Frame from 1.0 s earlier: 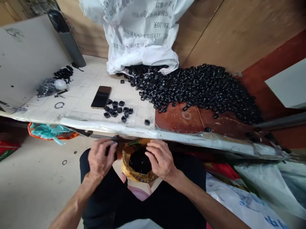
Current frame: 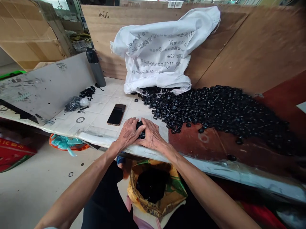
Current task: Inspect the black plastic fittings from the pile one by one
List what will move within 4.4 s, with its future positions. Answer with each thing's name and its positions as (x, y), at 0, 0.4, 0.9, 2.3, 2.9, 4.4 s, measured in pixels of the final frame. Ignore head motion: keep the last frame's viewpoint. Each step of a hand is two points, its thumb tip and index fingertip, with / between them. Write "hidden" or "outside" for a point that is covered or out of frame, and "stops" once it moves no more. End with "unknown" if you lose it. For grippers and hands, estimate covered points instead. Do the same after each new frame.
handful of black plastic fittings: (141, 129) (147, 135) (164, 159) hidden hidden hidden
left hand: (144, 126)/(140, 120) (147, 126)/(146, 128) (164, 154)/(166, 153) (175, 134)/(167, 114) (177, 136)/(177, 117) (171, 130)/(173, 123)
right hand: (134, 141)/(141, 118) (141, 142)/(143, 129) (160, 166)/(161, 147) (193, 126)/(205, 116) (186, 135)/(194, 117) (179, 127)/(176, 122)

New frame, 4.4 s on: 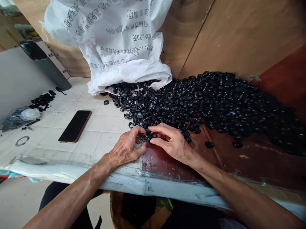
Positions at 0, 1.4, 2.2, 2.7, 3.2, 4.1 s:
black plastic fitting: (146, 136) (152, 138) (151, 138) (151, 140) (151, 139) (149, 146)
left hand: (144, 144)/(144, 135) (148, 143)/(153, 138) (147, 143)/(150, 138) (149, 145)/(150, 140) (150, 145)/(152, 139) (147, 152)/(151, 146)
right hand: (152, 140)/(149, 133) (155, 136)/(154, 144) (153, 144)/(156, 145) (154, 143)/(155, 145) (155, 139)/(153, 143) (150, 144)/(150, 147)

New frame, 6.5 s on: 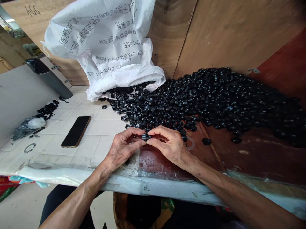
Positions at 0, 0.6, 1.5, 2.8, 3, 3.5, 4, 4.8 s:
left hand: (145, 142)/(144, 134) (146, 145)/(145, 138) (145, 143)/(144, 137) (144, 142)/(148, 135) (145, 142)/(147, 141) (140, 141)/(142, 135) (143, 144)/(145, 133) (146, 145)/(148, 139)
right hand: (148, 140)/(148, 137) (150, 139)/(153, 148) (149, 143)/(149, 142) (155, 139)/(154, 140) (155, 140)/(157, 143) (153, 137)/(150, 134) (151, 139)/(145, 136) (151, 140)/(148, 139)

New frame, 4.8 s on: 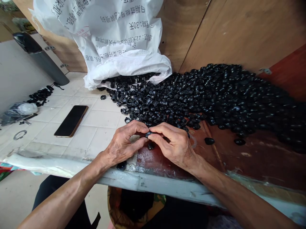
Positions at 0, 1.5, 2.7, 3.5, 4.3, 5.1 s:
black plastic fitting: (148, 135) (149, 132) (149, 132) (131, 158) stops
black plastic fitting: hidden hidden hidden (156, 141) (149, 134) (149, 132)
right hand: (152, 135)/(149, 134) (155, 134)/(151, 135) (154, 134)/(152, 134) (156, 142)/(159, 145) (151, 136)/(151, 133) (150, 135)/(155, 143)

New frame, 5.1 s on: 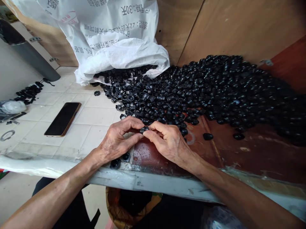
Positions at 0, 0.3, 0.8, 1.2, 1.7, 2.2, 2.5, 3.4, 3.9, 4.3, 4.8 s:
black plastic fitting: (144, 130) (144, 130) (145, 130) (144, 131) (142, 128) (144, 131) (143, 129) (143, 132) (142, 132) (139, 144) (139, 150)
left hand: (141, 136)/(144, 130) (142, 135)/(144, 131) (143, 136)/(145, 130) (143, 137)/(145, 132) (141, 134)/(141, 128) (142, 137)/(144, 132) (142, 135)/(143, 130) (140, 138)/(144, 133) (140, 139)/(141, 132) (137, 146)/(141, 144) (139, 128)/(142, 124)
right hand: (145, 132)/(151, 141) (146, 132)/(144, 132) (148, 130)/(147, 122) (149, 129)/(153, 140) (145, 135)/(151, 143) (150, 130)/(150, 139) (149, 131)/(153, 139) (145, 131)/(146, 134) (146, 134)/(145, 133) (146, 130)/(149, 138) (161, 128)/(159, 126)

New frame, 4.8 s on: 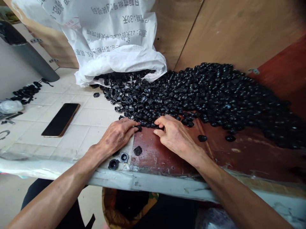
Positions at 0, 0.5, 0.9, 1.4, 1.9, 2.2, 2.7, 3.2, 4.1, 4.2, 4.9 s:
left hand: (137, 129)/(141, 126) (138, 132)/(137, 126) (136, 133)/(140, 128) (136, 137)/(140, 129) (140, 138)/(139, 128) stops
right hand: (158, 130)/(156, 127) (158, 134)/(155, 136) (153, 135)/(150, 133) (149, 132)/(143, 130) (147, 132)/(142, 130) (145, 131)/(145, 132) (149, 131)/(145, 133) (145, 133)/(149, 141) (146, 135)/(145, 135) (148, 132)/(148, 138) (147, 136)/(146, 134)

